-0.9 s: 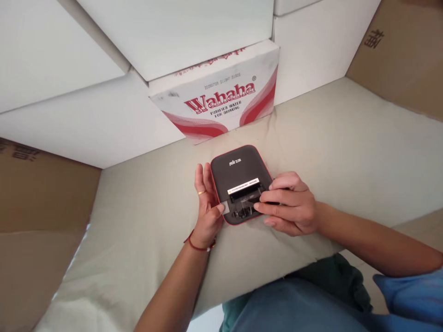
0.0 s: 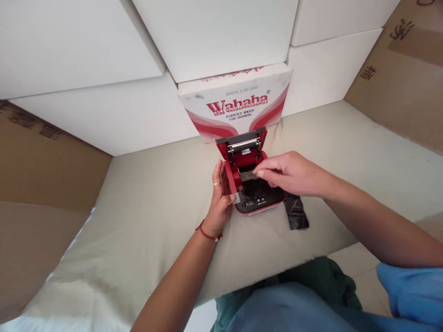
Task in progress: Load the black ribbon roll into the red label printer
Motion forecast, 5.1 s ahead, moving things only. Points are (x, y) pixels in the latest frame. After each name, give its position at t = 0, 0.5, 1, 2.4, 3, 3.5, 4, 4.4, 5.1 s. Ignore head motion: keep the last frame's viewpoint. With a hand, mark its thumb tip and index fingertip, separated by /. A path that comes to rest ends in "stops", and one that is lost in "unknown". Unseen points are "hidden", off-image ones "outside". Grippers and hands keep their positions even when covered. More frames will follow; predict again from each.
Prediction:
black ribbon roll: (251, 180) (249, 177) (250, 178) (314, 173) stops
black ribbon roll: (296, 210) (296, 210) (296, 210) (294, 206) (255, 188) (249, 182) (249, 179) (253, 190) (253, 191)
left hand: (236, 196)/(221, 161) (236, 196)/(225, 161) (237, 197)/(226, 160) (236, 194)/(226, 160) (231, 205)/(231, 188) (250, 208)/(257, 196) (252, 208)/(261, 199) (250, 209)/(263, 201) (230, 195)/(239, 182)
right hand: (256, 171)/(252, 180) (251, 168)/(250, 172) (252, 169)/(252, 171) (294, 192)/(286, 187) (255, 173)/(250, 168) (245, 167)/(242, 170) (258, 128)/(250, 125) (275, 162)/(257, 162) (272, 196)/(254, 179)

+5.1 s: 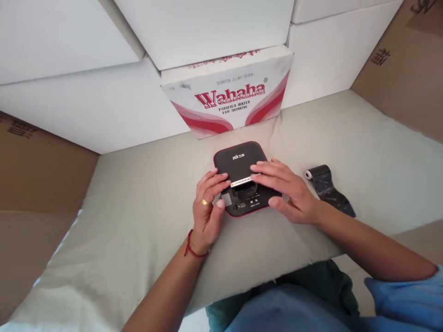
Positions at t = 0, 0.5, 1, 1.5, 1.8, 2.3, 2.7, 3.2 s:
red label printer with black lid: (244, 178) (243, 176) (243, 168) (246, 168) (249, 168) (249, 172) stops
black ribbon roll: (245, 194) (245, 194) (245, 194) (247, 179) (249, 176) (251, 181) (251, 174) (309, 197)
left hand: (221, 199)/(231, 183) (222, 192)/(221, 176) (223, 191)/(210, 160) (220, 180)/(219, 165) (221, 179)/(220, 166) (225, 184)/(222, 166) stops
right hand: (267, 202)/(248, 181) (268, 210)/(253, 198) (262, 180)/(253, 185) (253, 164)/(250, 168) (253, 168)/(251, 168) (254, 171)/(250, 169) (253, 168)/(245, 162) (307, 179)/(299, 175)

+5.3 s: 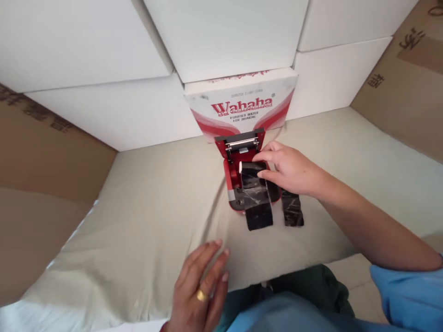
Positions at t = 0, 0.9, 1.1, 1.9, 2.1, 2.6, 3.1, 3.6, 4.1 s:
black ribbon roll: (255, 186) (247, 179) (249, 179) (252, 190) (252, 193) (252, 193) (252, 193) (250, 183) (245, 177)
right hand: (259, 170)/(248, 163) (269, 131)/(265, 134) (262, 126)/(252, 122) (271, 183)/(256, 178) (271, 183)/(255, 177) (270, 206)/(253, 190) (264, 223)/(251, 208) (254, 171)/(253, 178) (250, 165)/(249, 168)

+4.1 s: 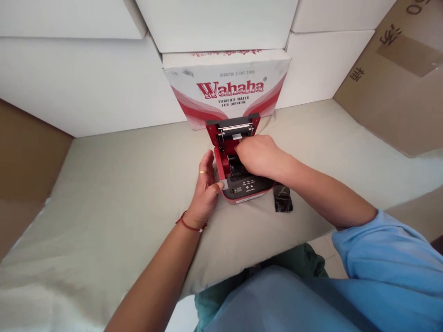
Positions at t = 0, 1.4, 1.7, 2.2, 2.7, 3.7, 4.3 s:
red label printer with black lid: (239, 162) (241, 162) (239, 162) (233, 156) (233, 156) (243, 162) (247, 160)
black ribbon roll: (237, 166) (302, 195) stops
black ribbon roll: (282, 197) (282, 196) (287, 170) (240, 165) (235, 165) (247, 181) (243, 174)
left hand: (224, 185)/(210, 151) (223, 182)/(216, 151) (224, 181)/(217, 150) (222, 188)/(208, 161) (237, 199)/(248, 183) (241, 195)/(257, 190) (217, 189)/(227, 168)
right hand: (242, 154)/(240, 157) (284, 181)/(277, 178) (297, 175)/(283, 168) (244, 159)/(238, 156) (250, 188)/(235, 183) (269, 126)/(246, 134) (262, 175)/(247, 164)

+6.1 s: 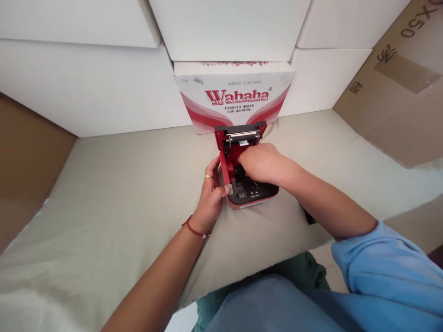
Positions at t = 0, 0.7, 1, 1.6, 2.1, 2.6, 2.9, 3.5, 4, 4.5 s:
black ribbon roll: (309, 217) (309, 217) (309, 217) (307, 204) (251, 186) (245, 177) (238, 180) (240, 175) (246, 187) (248, 184)
black ribbon roll: (243, 179) (292, 198) (274, 209) stops
right hand: (244, 163)/(243, 170) (291, 186)/(284, 183) (296, 163)/(292, 163) (313, 191)/(305, 187) (252, 166)/(244, 160) (247, 162)/(245, 161) (243, 161)/(245, 168) (268, 123)/(255, 115) (264, 179)/(250, 169) (266, 179)/(251, 173)

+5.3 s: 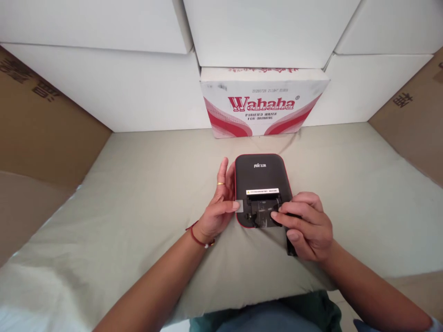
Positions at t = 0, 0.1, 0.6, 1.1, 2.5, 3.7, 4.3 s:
red label printer with black lid: (263, 190) (263, 188) (264, 181) stops
black ribbon roll: (265, 210) (265, 210) (265, 210) (255, 185) (336, 246) stops
black ribbon roll: (291, 245) (291, 245) (291, 245) (291, 245) (290, 231) (256, 180) (259, 188)
left hand: (240, 200)/(227, 156) (240, 201)/(225, 157) (242, 203)/(233, 159) (242, 202)/(236, 159) (233, 188)/(233, 165) (255, 222)/(265, 203) (257, 224)/(271, 220)
right hand: (288, 230)/(266, 213) (286, 230)/(266, 214) (280, 194)/(266, 189) (264, 178)/(263, 177) (297, 213)/(288, 205) (260, 175)/(255, 171) (284, 131)/(273, 128)

